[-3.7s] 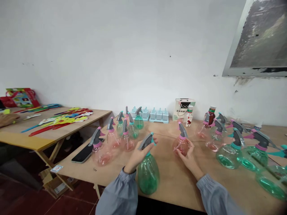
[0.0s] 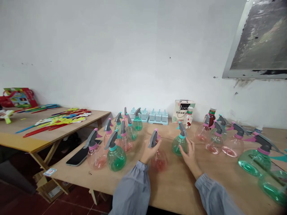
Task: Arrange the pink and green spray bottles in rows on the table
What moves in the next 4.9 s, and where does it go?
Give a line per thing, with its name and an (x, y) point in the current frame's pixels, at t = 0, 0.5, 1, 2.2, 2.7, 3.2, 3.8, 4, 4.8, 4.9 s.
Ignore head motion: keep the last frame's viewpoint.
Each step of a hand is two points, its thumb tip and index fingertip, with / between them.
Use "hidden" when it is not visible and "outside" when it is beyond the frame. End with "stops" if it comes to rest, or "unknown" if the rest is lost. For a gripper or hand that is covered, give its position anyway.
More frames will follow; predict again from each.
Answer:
pink spray bottle: (158, 155) (153, 150) (151, 122) stops
green spray bottle with teal collar: (180, 143) (180, 143) (180, 143) (160, 159) (162, 161) (161, 161) (145, 139) (146, 132) stops
pink spray bottle: (215, 141) (215, 141) (215, 141) (217, 138) (203, 140) (199, 141) (192, 142) (187, 144) (173, 152) (171, 152)
left hand: (163, 141)/(160, 139) (157, 156)/(150, 142) (154, 126)/(148, 118) (158, 139)/(159, 137) (158, 139)/(160, 134) (157, 139)/(159, 140) (151, 129)/(147, 128) (152, 123)/(146, 120) (177, 145)/(170, 133) (175, 145)/(167, 132)
right hand: (181, 145)/(184, 138) (181, 145)/(185, 138) (176, 147)/(184, 138) (208, 139)/(226, 140) (196, 144)/(209, 139) (192, 145)/(204, 139) (187, 147)/(199, 139) (183, 151)/(193, 142) (196, 133)/(210, 130) (197, 127)/(211, 126)

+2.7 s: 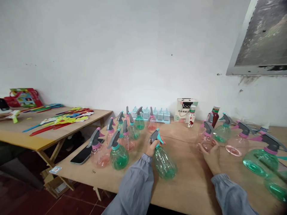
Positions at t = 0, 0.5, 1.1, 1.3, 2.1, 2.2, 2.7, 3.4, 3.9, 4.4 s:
green spray bottle with teal collar: (164, 161) (164, 160) (147, 138) (148, 132) stops
pink spray bottle: (206, 140) (202, 141) (195, 141) (189, 144) (175, 152) (173, 152) (166, 161) (169, 166) (169, 167) (154, 157)
pink spray bottle: (208, 121) (208, 121) (208, 121) (208, 121) (208, 121) (211, 129) (197, 145) (194, 148) stops
left hand: (160, 139)/(162, 133) (159, 138)/(161, 140) (152, 128)/(148, 127) (153, 123)/(147, 119) (179, 144)/(172, 132) (177, 144)/(169, 131) (163, 139)/(168, 138) (162, 142)/(165, 142) (166, 145)/(168, 141) (157, 143)/(156, 136)
right hand: (199, 143)/(212, 138) (194, 144)/(206, 138) (189, 146)/(201, 138) (185, 150)/(195, 141) (199, 132)/(213, 129) (200, 126)/(214, 125) (191, 147)/(200, 140) (188, 149)/(196, 141) unknown

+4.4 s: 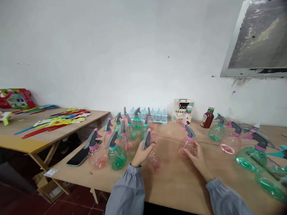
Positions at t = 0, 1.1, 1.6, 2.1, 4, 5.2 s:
pink spray bottle: (152, 156) (143, 144) stops
pink spray bottle: (188, 145) (169, 162) (162, 164) (168, 166) (141, 155) (141, 155)
green spray bottle with teal collar: (273, 179) (273, 179) (216, 155) (188, 143) (187, 150) (191, 159)
left hand: (155, 143)/(154, 136) (175, 150)/(172, 138) (164, 145)/(164, 135) (168, 143)/(168, 143) (161, 168)/(154, 157) (176, 157)/(172, 147)

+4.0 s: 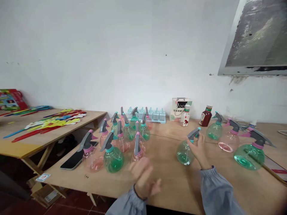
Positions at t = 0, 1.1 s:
green spray bottle with teal collar: (186, 150) (190, 160)
left hand: (159, 170)/(152, 159) (175, 157)/(171, 148)
right hand: (187, 138)/(194, 132) (196, 137)/(193, 139)

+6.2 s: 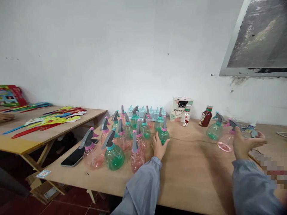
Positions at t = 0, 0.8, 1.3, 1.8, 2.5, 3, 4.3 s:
pink spray bottle: (227, 139) (205, 162) (192, 161) (187, 157) (181, 153) (179, 153) (177, 152)
green spray bottle with teal collar: (215, 129) (215, 129) (215, 129) (215, 129) (215, 129) (214, 129) (207, 162)
left hand: (168, 140)/(158, 132) (167, 139)/(157, 131) (167, 139)/(157, 131) (168, 139)/(157, 131) (187, 164)/(181, 144) (184, 159)/(180, 145) (183, 157)/(178, 143)
right hand: (232, 128)/(255, 130) (210, 141)/(200, 136) (200, 139)/(189, 133) unknown

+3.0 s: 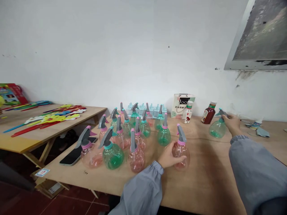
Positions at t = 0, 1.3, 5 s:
green spray bottle with teal collar: (218, 127) (211, 164) (220, 128)
left hand: (186, 158)/(181, 143) (184, 156)/(180, 142) (171, 140)/(159, 130)
right hand: (220, 114)/(226, 115) (220, 131)/(213, 131) unknown

